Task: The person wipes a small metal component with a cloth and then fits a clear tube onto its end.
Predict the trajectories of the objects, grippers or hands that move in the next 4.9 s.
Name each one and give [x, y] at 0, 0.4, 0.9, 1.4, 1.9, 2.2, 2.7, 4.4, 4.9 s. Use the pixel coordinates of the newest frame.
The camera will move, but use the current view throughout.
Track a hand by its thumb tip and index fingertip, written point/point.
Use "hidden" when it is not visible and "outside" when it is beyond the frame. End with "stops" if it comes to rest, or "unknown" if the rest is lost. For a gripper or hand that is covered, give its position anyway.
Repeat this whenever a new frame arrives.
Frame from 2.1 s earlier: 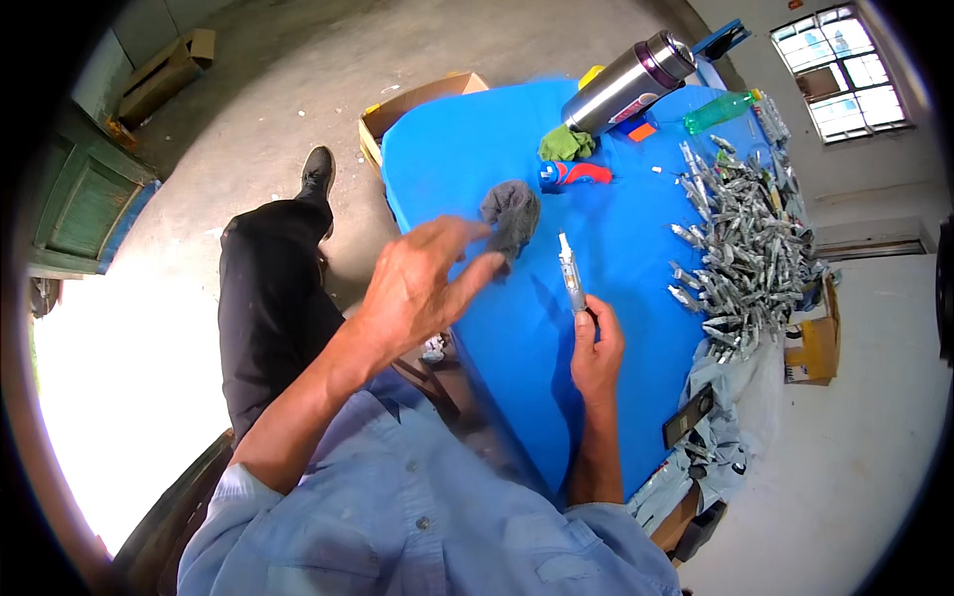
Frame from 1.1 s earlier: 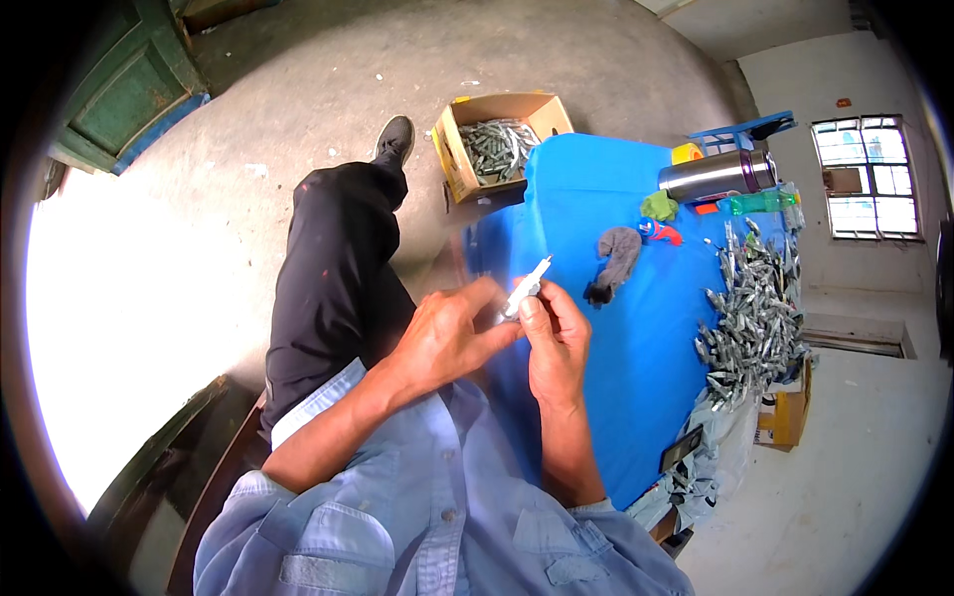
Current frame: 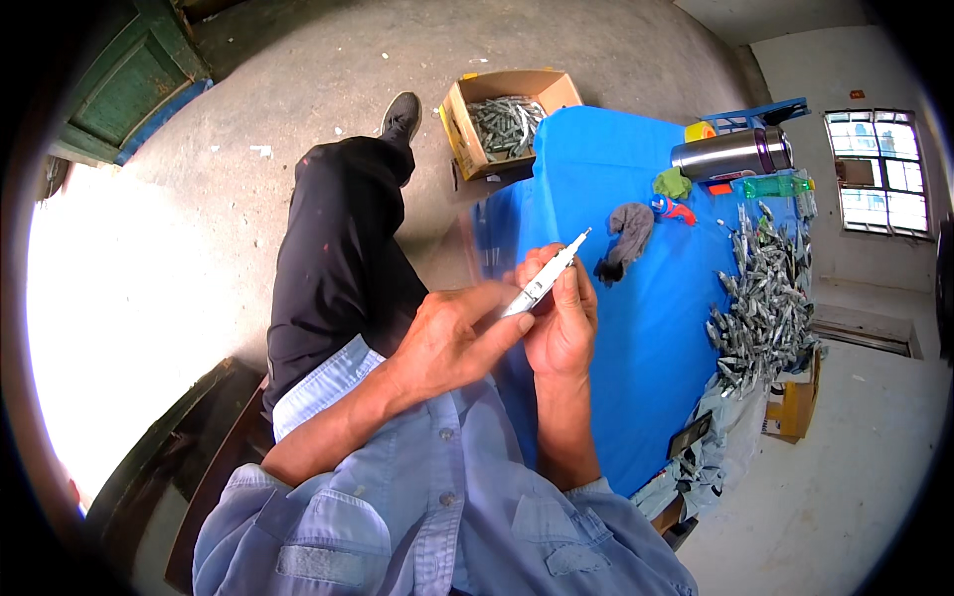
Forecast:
small metal component with white tip: [543, 279] [510, 265] [511, 255] [503, 261] [544, 286] [544, 277] [580, 278] [626, 284] [629, 297]
left hand: [523, 324]/[513, 309] [492, 309]/[487, 309] [495, 284]/[481, 283] [487, 285]/[477, 290] [531, 319]/[523, 315] [534, 311]/[524, 306] [558, 321]/[546, 316] [605, 310]/[599, 291] [614, 322]/[605, 311]
right hand: [572, 269]/[539, 257] [521, 266]/[501, 252] [547, 243]/[511, 252] [528, 250]/[496, 243] [578, 277]/[535, 261] [581, 263]/[537, 245] [618, 256]/[588, 247] [660, 270]/[636, 257] [659, 269]/[630, 265]

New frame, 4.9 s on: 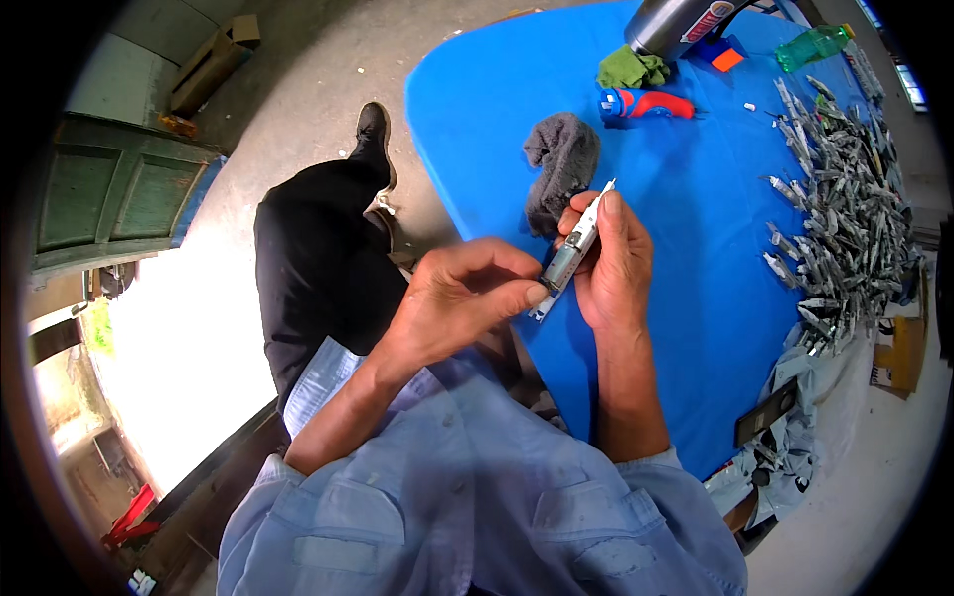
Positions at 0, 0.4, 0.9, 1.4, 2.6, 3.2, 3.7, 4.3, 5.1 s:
small metal component with white tip: [572, 250] [577, 255] [581, 258] [583, 257] [590, 257] [601, 253] [602, 250] [610, 248] [577, 245]
left hand: [542, 294]/[536, 278] [544, 299]/[543, 283] [553, 295]/[551, 287] [555, 293]/[554, 284] [564, 283]/[563, 279] [577, 274]/[574, 271] [571, 273]/[568, 271] [569, 273]/[563, 263] [550, 275]/[545, 268]
right hand: [617, 196]/[577, 203] [614, 190]/[581, 211] [613, 189]/[581, 216] [623, 189]/[589, 213] [635, 192]/[601, 212] [653, 198]/[613, 213] [650, 197]/[613, 210] [657, 195]/[617, 206] [621, 197]/[579, 204]

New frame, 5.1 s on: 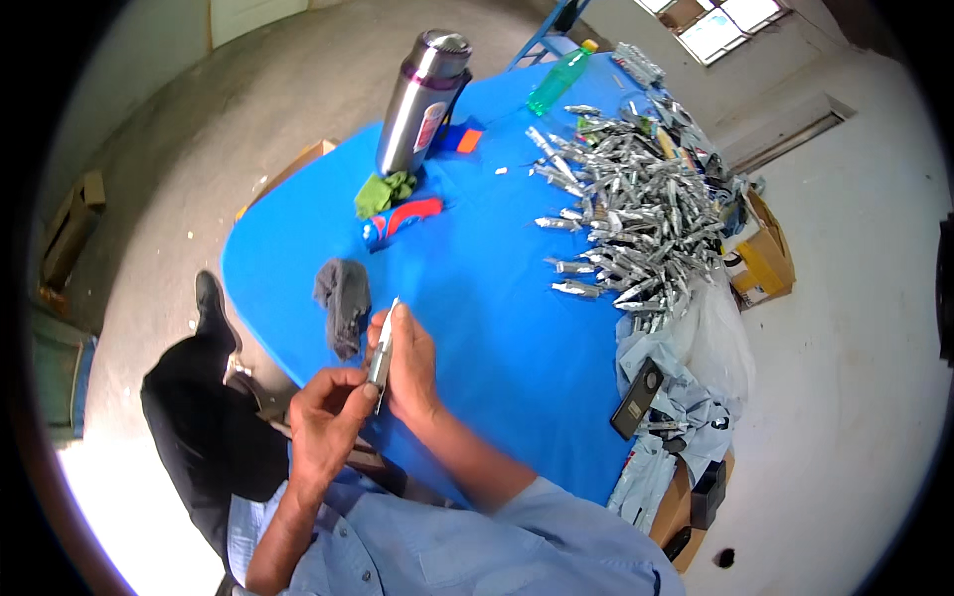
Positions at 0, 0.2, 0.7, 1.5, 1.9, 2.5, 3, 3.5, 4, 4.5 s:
small metal component with white tip: [382, 356] [381, 358] [351, 375] [258, 408] [255, 412] [258, 417] [262, 418] [277, 409] [251, 407] [251, 413]
left hand: [368, 387]/[365, 383] [369, 388]/[366, 387] [332, 398]/[334, 401] [246, 438]/[253, 438] [242, 439]/[248, 440] [248, 447]/[253, 451] [254, 448]/[258, 450] [244, 446]/[257, 447] [248, 449]/[256, 444] [216, 433]/[245, 449]
right hand: [403, 305]/[375, 323] [402, 309]/[375, 326] [373, 323]/[350, 336] [259, 348]/[255, 363] [256, 352]/[251, 370] [254, 353]/[250, 373] [254, 356]/[255, 373] [264, 354]/[261, 372] [261, 360]/[256, 370] [272, 379]/[268, 386]

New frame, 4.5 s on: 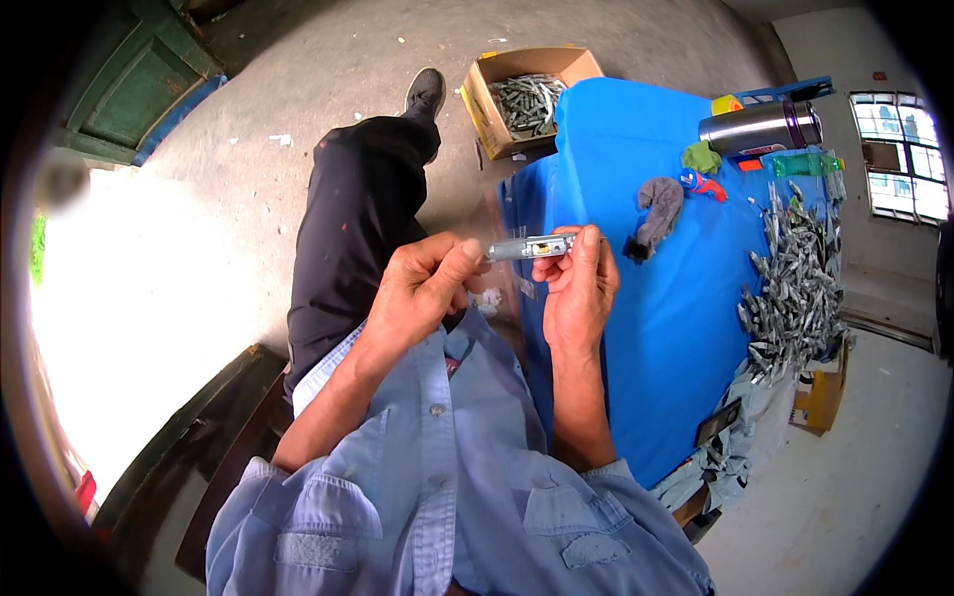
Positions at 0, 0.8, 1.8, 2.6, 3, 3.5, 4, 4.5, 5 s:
small metal component with white tip: [532, 247] [546, 245] [558, 248] [557, 249] [556, 249] [557, 250] [558, 250] [558, 252] [567, 256]
left hand: [475, 243]/[480, 275] [476, 241]/[487, 278] [488, 249]/[500, 281] [489, 251]/[498, 283] [489, 250]/[499, 281] [490, 252]/[501, 284] [490, 251]/[500, 283] [494, 254]/[502, 286] [501, 257]/[508, 289]
right hand: [589, 234]/[559, 234] [544, 252]/[549, 221] [546, 262]/[561, 216] [545, 263]/[559, 218] [545, 266]/[559, 220] [544, 262]/[557, 219] [545, 266]/[560, 221] [545, 265]/[559, 222] [553, 270]/[569, 223]

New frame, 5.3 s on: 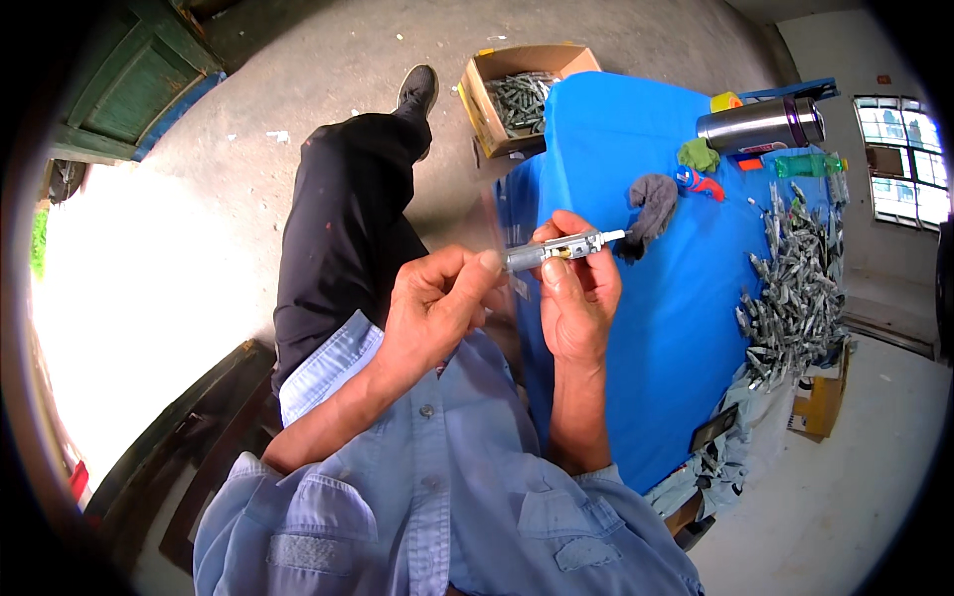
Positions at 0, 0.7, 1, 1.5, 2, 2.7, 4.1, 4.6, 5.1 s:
small metal component with white tip: [558, 250] [551, 227] [592, 207] [681, 184] [746, 192] [757, 192] [766, 218] [762, 221] [763, 227]
left hand: [489, 255]/[497, 287] [491, 256]/[498, 281] [523, 235]/[532, 259] [618, 215]/[618, 234] [417, 150]/[416, 139] [418, 180]/[418, 169] [398, 148]/[398, 140] stops
right hand: [547, 265]/[560, 216] [546, 238]/[552, 188] [580, 222]/[591, 168] [682, 200]/[679, 146] [755, 205]/[742, 158] [758, 215]/[750, 192] [755, 225]/[764, 210] [746, 224]/[758, 211] [750, 229]/[760, 218]

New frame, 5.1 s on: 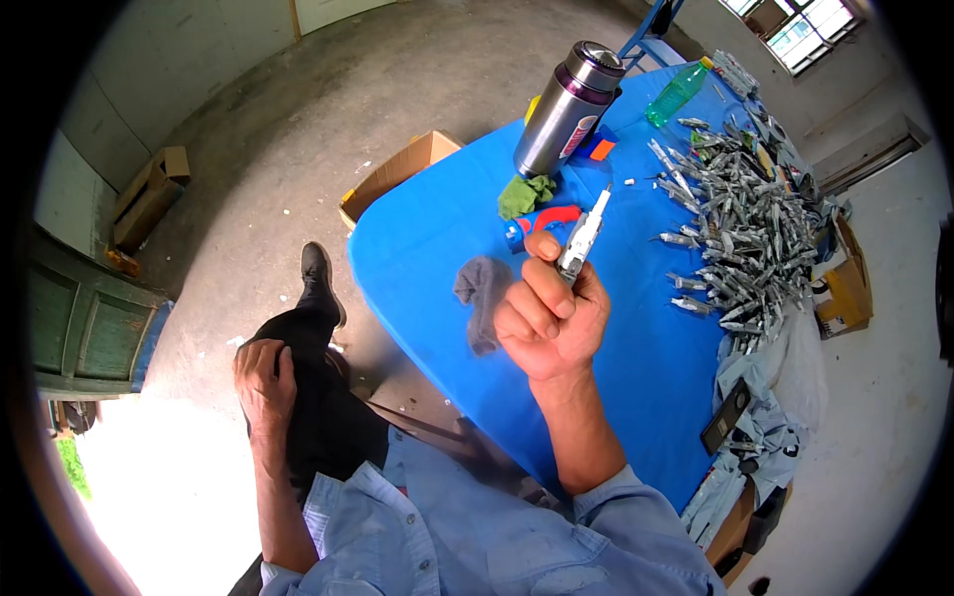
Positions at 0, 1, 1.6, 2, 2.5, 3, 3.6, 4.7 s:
small metal component with white tip: [578, 247] [522, 253] [542, 250] [548, 253] [548, 252] [509, 256] [536, 249] [524, 257]
right hand: [572, 256]/[556, 248] [542, 252]/[504, 258] [559, 256]/[522, 252] [557, 258]/[526, 259] [549, 258]/[525, 260] [527, 254]/[501, 267] [539, 258]/[520, 263] [533, 263]/[507, 265]

